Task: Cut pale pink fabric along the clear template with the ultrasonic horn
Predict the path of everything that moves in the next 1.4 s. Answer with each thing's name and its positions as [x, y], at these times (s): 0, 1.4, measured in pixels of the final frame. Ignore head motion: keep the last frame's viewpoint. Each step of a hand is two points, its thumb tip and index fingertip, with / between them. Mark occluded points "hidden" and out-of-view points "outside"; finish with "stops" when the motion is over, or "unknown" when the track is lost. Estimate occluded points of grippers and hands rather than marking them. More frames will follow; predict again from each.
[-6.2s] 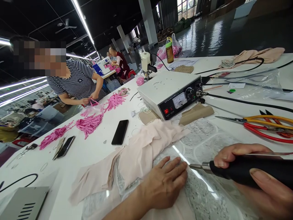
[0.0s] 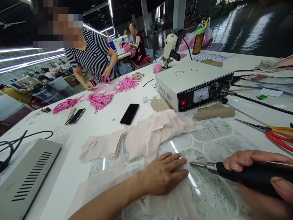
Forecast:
black handheld ultrasonic cutter with metal tip: [247, 174] [254, 175]
right hand: [266, 172]/[251, 158] [279, 177]/[268, 162]

